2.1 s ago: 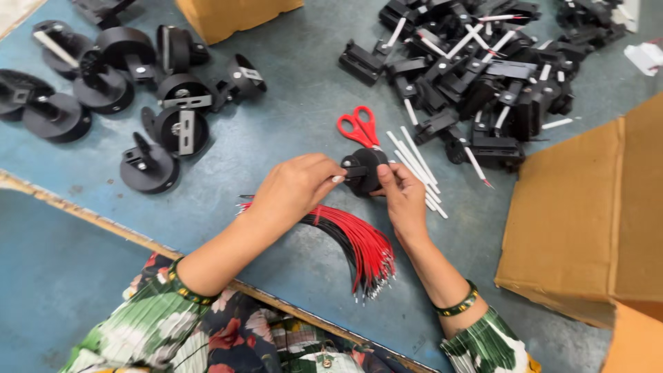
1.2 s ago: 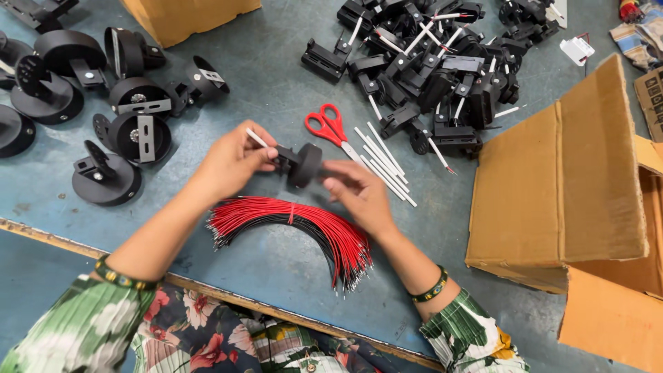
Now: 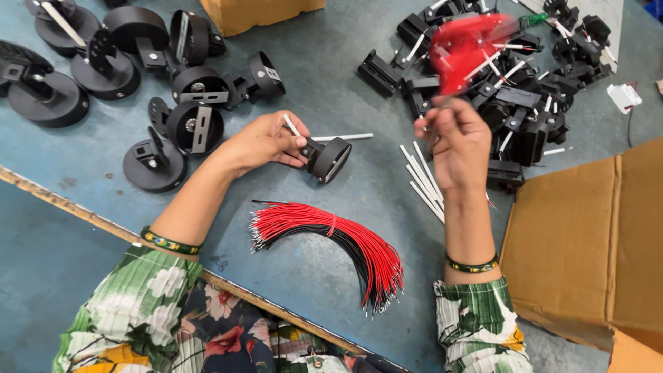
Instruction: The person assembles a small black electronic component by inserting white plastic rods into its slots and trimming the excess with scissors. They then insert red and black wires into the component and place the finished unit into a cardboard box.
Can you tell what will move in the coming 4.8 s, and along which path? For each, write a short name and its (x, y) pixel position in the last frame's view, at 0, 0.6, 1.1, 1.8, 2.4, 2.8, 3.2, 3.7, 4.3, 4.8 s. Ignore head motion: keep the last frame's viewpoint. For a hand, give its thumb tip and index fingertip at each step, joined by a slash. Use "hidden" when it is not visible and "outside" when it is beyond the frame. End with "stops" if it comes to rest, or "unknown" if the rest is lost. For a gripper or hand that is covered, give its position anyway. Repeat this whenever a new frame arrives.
black round mount with bracket: (327, 160) (333, 160) (333, 162) (332, 162) (332, 164) (333, 163) (332, 164) (334, 165) (336, 164) (328, 173)
red-handled scissors: (458, 75) (410, 103) (402, 104) (397, 106) (398, 110) (399, 110) (398, 116) (401, 122) (403, 113) (411, 111)
right hand: (440, 108)/(436, 100) (385, 127)/(378, 123) (374, 132)/(369, 130) (371, 134)/(367, 132) (370, 137)/(367, 136) (370, 138)/(366, 136) (368, 142)/(365, 139) (370, 147)/(368, 145) (379, 138)/(373, 137) (389, 137)/(377, 137)

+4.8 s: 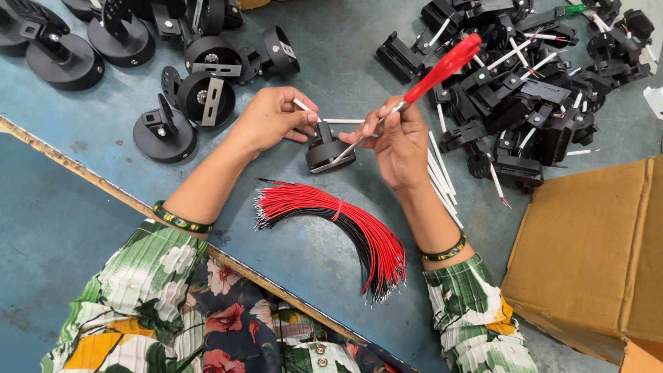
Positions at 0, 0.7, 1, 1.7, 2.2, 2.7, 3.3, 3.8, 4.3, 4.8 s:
black round mount with bracket: (329, 153) (352, 138) (347, 144) (345, 150) (348, 153) (347, 152) (343, 147) (343, 147) (342, 147) (352, 159)
red-handled scissors: (420, 88) (407, 72) (360, 99) (353, 112) (355, 110) (349, 107) (442, 72) (439, 92) (446, 117) (472, 126)
white plastic rod: (306, 108) (305, 114) (309, 114) (307, 122) (310, 124) (309, 136) (307, 130) (310, 130) (307, 130) hidden
left hand: (313, 116)/(314, 111) (316, 118)/(316, 113) (316, 119)/(318, 113) (316, 123)/(314, 130) (324, 127)/(321, 131) (324, 163)/(339, 137) (320, 151)/(331, 132) (321, 153)/(331, 132) (320, 154)/(330, 132) (330, 160)/(343, 142)
right hand: (393, 116)/(382, 116) (399, 95)/(394, 96) (365, 139)/(364, 111) (362, 149)/(354, 126) (358, 155)/(354, 129) (359, 153)/(354, 124) (429, 100)/(426, 90) (451, 84)/(440, 68) (461, 98)/(458, 83) (506, 111)/(501, 100)

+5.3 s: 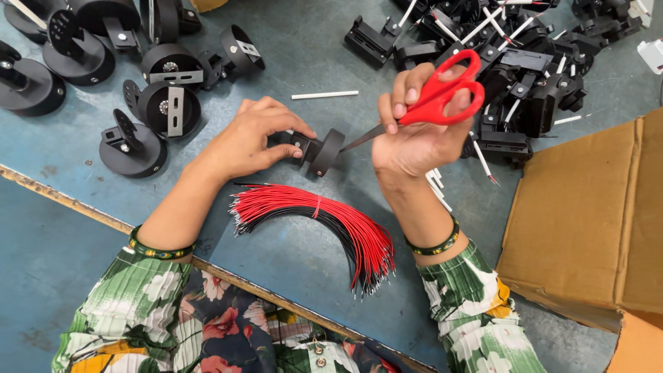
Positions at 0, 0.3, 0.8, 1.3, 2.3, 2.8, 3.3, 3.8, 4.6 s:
black round mount with bracket: (323, 152) (325, 152) (331, 149) (337, 151) (326, 141) (327, 142) (340, 147) (344, 144) (328, 139)
red-handled scissors: (414, 111) (407, 113) (408, 115) (409, 117) (392, 97) (395, 98) (404, 94) (401, 92) (391, 85)
white plastic rod: hidden hidden hidden hidden (281, 115) (282, 114) (302, 113) (302, 115) (289, 104)
left hand: (297, 159)/(309, 136) (300, 159)/(312, 137) (320, 176)/(331, 136) (338, 177)/(350, 142) (293, 139)/(298, 98) (285, 116)/(284, 96) (305, 116)/(296, 95) (310, 129)/(311, 109) (299, 116)/(295, 95)
right hand: (472, 94)/(441, 83) (457, 99)/(430, 87) (456, 101)/(433, 90) (446, 106)/(433, 87) (424, 79)/(410, 72) (425, 81)/(413, 72) (430, 71)/(419, 68) (425, 67)/(411, 66) (389, 78)/(372, 67)

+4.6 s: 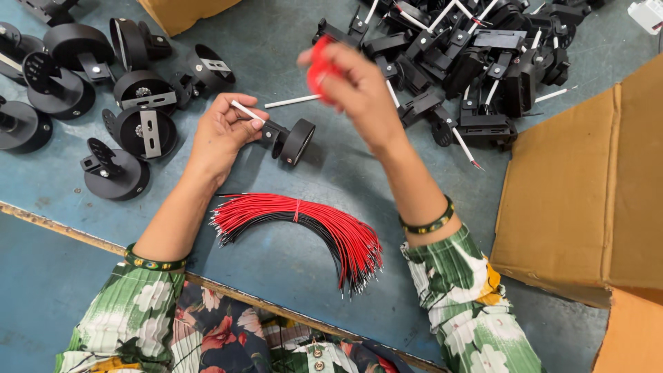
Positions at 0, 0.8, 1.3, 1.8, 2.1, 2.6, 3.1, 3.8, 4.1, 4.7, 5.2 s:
black round mount with bracket: (292, 141) (285, 145) (285, 144) (285, 143) (291, 138) (283, 137) (276, 136) (234, 96) (237, 102) (241, 101) (234, 100)
red-handled scissors: (327, 81) (311, 127) (309, 125) (310, 122) (329, 108) (357, 97) (341, 104) (333, 123) (307, 139) (316, 143) (313, 159)
white plastic rod: (248, 112) (250, 108) (248, 113) (251, 108) (247, 110) (240, 107) (234, 106) (189, 96) (194, 98) (195, 100) (189, 101)
left hand: (259, 122)/(253, 102) (265, 115)/(262, 121) (250, 114)/(255, 115) (267, 130)/(271, 114) (266, 130)/(272, 116) (257, 127)/(265, 113) (250, 125)/(259, 111) (211, 101)/(223, 86) (213, 103)/(227, 91) (214, 101)/(234, 97) (210, 95)/(230, 102)
right hand: (321, 74)/(308, 65) (294, 141)/(292, 134) (291, 134)/(296, 138) (290, 130)/(295, 134) (307, 102)/(303, 91) (359, 90)/(350, 63) (353, 106)/(333, 104) (336, 131)/(326, 111) (306, 142)/(299, 122) (311, 150)/(310, 133) (306, 163)/(307, 145)

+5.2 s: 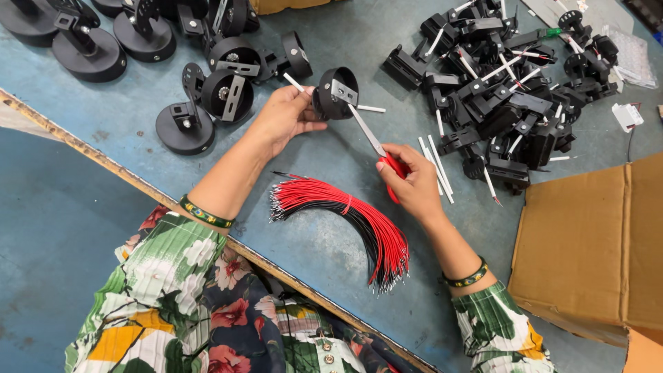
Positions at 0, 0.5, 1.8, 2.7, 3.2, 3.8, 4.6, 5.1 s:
black round mount with bracket: (335, 93) (335, 96) (338, 100) (334, 92) (357, 101) (346, 84) (378, 156) (372, 159)
red-handled scissors: (385, 163) (375, 171) (373, 188) (379, 159) (393, 159) (427, 149) (422, 146) (422, 146)
white plastic rod: (294, 83) (291, 86) (301, 79) (301, 75) (308, 92) (293, 79) (341, 118) (346, 124)
left hand: (316, 83)/(328, 94) (317, 83)/(328, 98) (313, 88)/(318, 97) (311, 84)/(324, 91) (329, 98)/(332, 81) (316, 77)/(321, 75) (356, 130)/(355, 128) (355, 133)/(359, 135)
right hand: (380, 165)/(382, 149) (371, 173)/(367, 161) (375, 181)/(362, 171) (375, 166)/(377, 150) (392, 162)/(390, 145) (422, 154)/(427, 136) (375, 180)/(398, 158) (384, 166)/(385, 163)

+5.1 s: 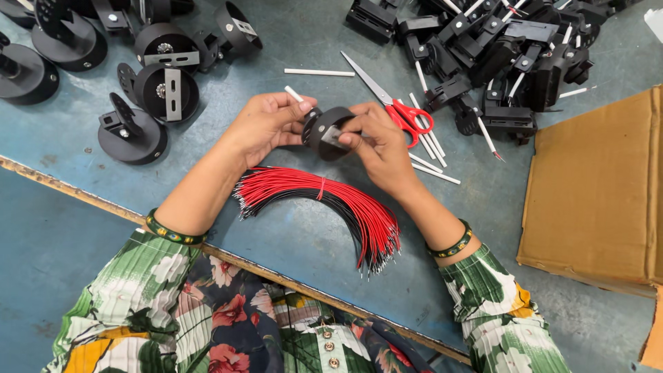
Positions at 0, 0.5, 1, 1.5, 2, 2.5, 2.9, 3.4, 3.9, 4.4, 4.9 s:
black round mount with bracket: (330, 133) (341, 128) (345, 120) (339, 123) (346, 124) (357, 117) (366, 101) (369, 98) (354, 107) (345, 115) (343, 113)
white plastic rod: (296, 96) (294, 92) (296, 85) (298, 85) (297, 90) (300, 93) (300, 95) (307, 102) (307, 108) (289, 106) (287, 100)
left hand: (306, 105)/(315, 106) (304, 103)/(309, 107) (299, 88)/(302, 96) (301, 87)/(305, 97) (305, 94)/(311, 102) (311, 101)/(317, 105) (316, 105)/(313, 92) (310, 106)/(311, 97) (301, 104)/(305, 110) (302, 104)/(305, 108) (299, 98)/(303, 103)
right hand: (342, 138)/(344, 135) (361, 128)/(359, 130) (364, 122)/(359, 124) (348, 138)/(351, 127) (357, 128)/(363, 129) (374, 113)/(367, 119) (377, 105)/(366, 98) (380, 105)/(371, 95) (377, 102)/(362, 104) (370, 108)/(361, 121) (343, 143)/(353, 115)

